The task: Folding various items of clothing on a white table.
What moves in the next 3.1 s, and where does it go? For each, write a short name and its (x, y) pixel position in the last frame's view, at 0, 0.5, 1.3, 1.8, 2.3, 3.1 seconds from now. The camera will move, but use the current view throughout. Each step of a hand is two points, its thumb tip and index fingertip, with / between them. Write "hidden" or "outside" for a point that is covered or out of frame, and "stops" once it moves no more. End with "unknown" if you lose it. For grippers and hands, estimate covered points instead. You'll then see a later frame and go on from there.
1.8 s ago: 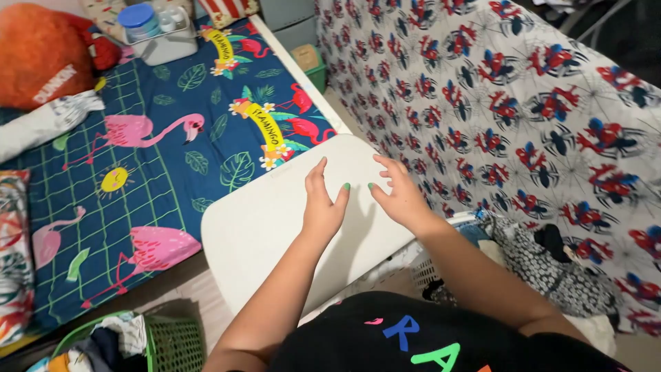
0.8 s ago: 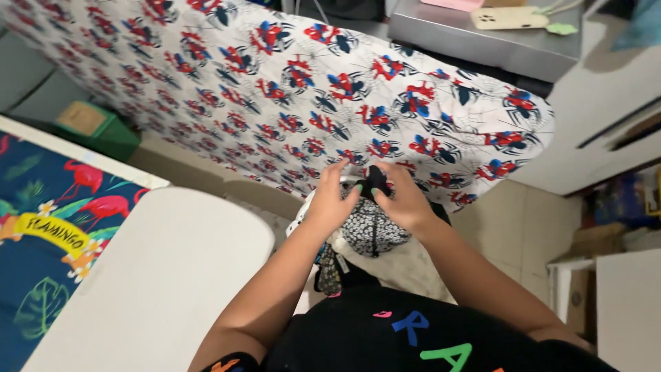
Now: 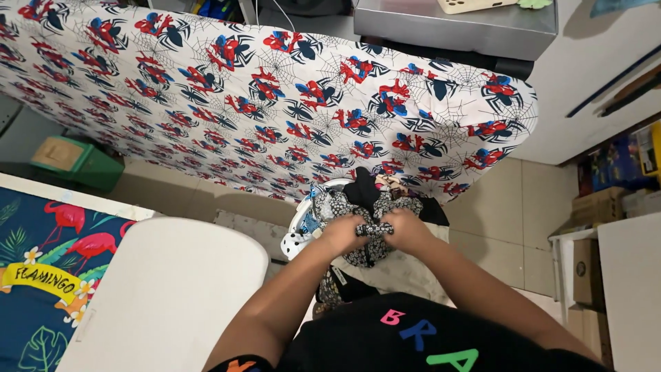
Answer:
black-and-white floral tank top: (372, 227) (351, 222) (83, 344) outside outside outside
left hand: (367, 242)/(364, 226) (347, 194)/(342, 187) (62, 317)/(63, 314) outside/(89, 356) outside outside
right hand: (386, 237)/(383, 225) (373, 189)/(369, 181) (199, 203)/(192, 206) (118, 256)/(102, 251) (125, 330)/(127, 334) (108, 231)/(86, 228)

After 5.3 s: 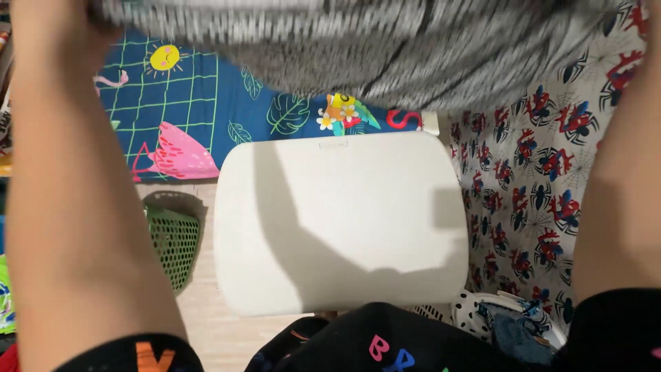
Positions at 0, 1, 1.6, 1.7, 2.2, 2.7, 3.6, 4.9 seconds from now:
black-and-white floral tank top: (382, 46) (335, 224) (337, 213) (339, 213) (344, 209) (341, 207) (349, 240) (346, 237)
right hand: (588, 58)/(572, 34) (457, 296)/(451, 284) (436, 202)/(432, 193) (437, 193)/(433, 185) (437, 192)/(443, 185) (428, 248)/(418, 230) (432, 246)/(430, 231) (426, 172)/(426, 161)

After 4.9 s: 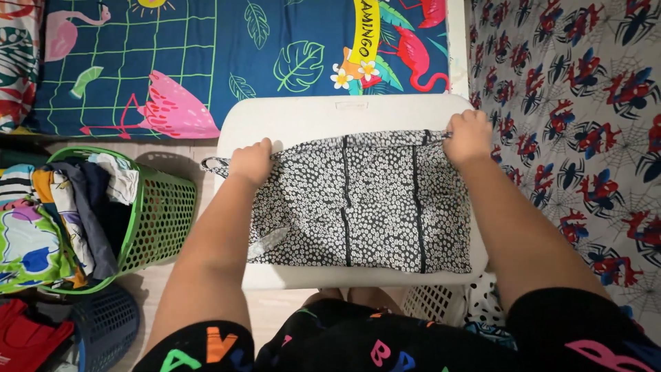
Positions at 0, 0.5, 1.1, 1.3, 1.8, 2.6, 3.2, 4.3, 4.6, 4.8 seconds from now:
black-and-white floral tank top: (349, 205) (354, 222) (351, 221) (351, 221) (409, 211) (314, 225) (318, 222) (293, 201) (300, 204) (302, 201)
left hand: (273, 165)/(266, 154) (248, 223)/(252, 210) (223, 210)/(213, 210) (258, 210)/(245, 195) (370, 226)/(374, 201) (268, 224)/(266, 212) (311, 225)/(306, 218) (272, 222)/(250, 205) (286, 222)/(273, 197) (289, 222)/(264, 195)
right hand: (450, 143)/(452, 131) (477, 227)/(473, 222) (449, 216)/(465, 219) (453, 214)/(465, 216) (522, 180)/(531, 170) (326, 225)/(318, 199) (360, 203)/(360, 196) (318, 216)/(319, 198) (323, 204)/(346, 177) (324, 205)/(346, 180)

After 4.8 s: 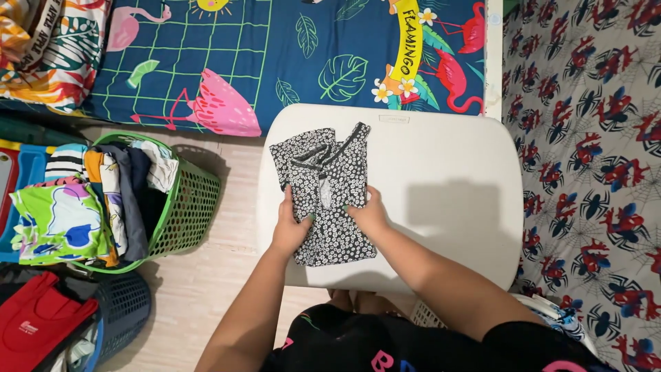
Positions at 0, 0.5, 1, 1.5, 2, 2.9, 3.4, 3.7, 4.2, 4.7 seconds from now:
black-and-white floral tank top: (325, 198) (329, 198) (292, 140) (274, 4) (286, 26) (267, 41) stops
left hand: (309, 217)/(290, 187) (312, 202)/(292, 173) (260, 123)/(249, 98) outside (268, 35)/(256, 17) (264, 41)/(253, 21) (363, 114)/(367, 93) (457, 200)/(468, 179) (519, 345)/(550, 333) (493, 361)/(515, 356)
right hand: (346, 207)/(369, 186) (346, 196)/(354, 177) (313, 112)/(314, 107) outside (302, 43)/(321, 19) (285, 45)/(302, 28) (386, 133)/(412, 111) (470, 227)/(505, 213) (519, 363)/(561, 369) outside

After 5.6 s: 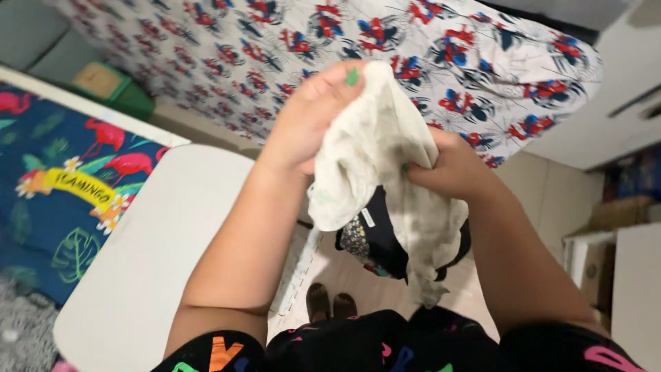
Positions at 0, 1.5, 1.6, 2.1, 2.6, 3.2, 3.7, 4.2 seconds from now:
cream patterned T-shirt: (382, 160) (101, 237) (101, 229) (146, 214) (144, 229) (162, 233) (145, 255) (125, 254)
left hand: (358, 83)/(379, 79) outside outside (78, 290)/(22, 249) (49, 248)/(62, 239) (158, 256)/(148, 220) (101, 219)/(97, 210) outside
right hand: (409, 175)/(397, 147) (190, 151)/(185, 144) (201, 144)/(199, 137) (116, 161)/(109, 163) (172, 185)/(165, 178) (130, 195)/(119, 211) (139, 251)/(124, 201) (219, 175)/(216, 178)

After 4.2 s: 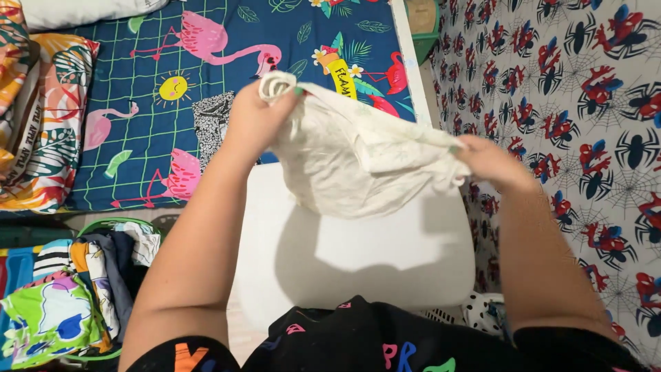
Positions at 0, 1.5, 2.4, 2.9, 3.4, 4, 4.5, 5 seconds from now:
cream patterned T-shirt: (351, 155) (331, 192) (331, 155) (347, 128) (351, 66) (368, 201) (374, 208) (374, 179)
left hand: (298, 93)/(295, 88) (307, 126)/(311, 115) (226, 71)/(233, 56) (226, 30)/(223, 16) unknown
right hand: (452, 152)/(445, 151) (344, 179)/(339, 156) (436, 101)/(436, 97) (482, 48)/(486, 41) outside (497, 206)/(484, 203) (480, 239)/(472, 234) (458, 190)/(466, 187)

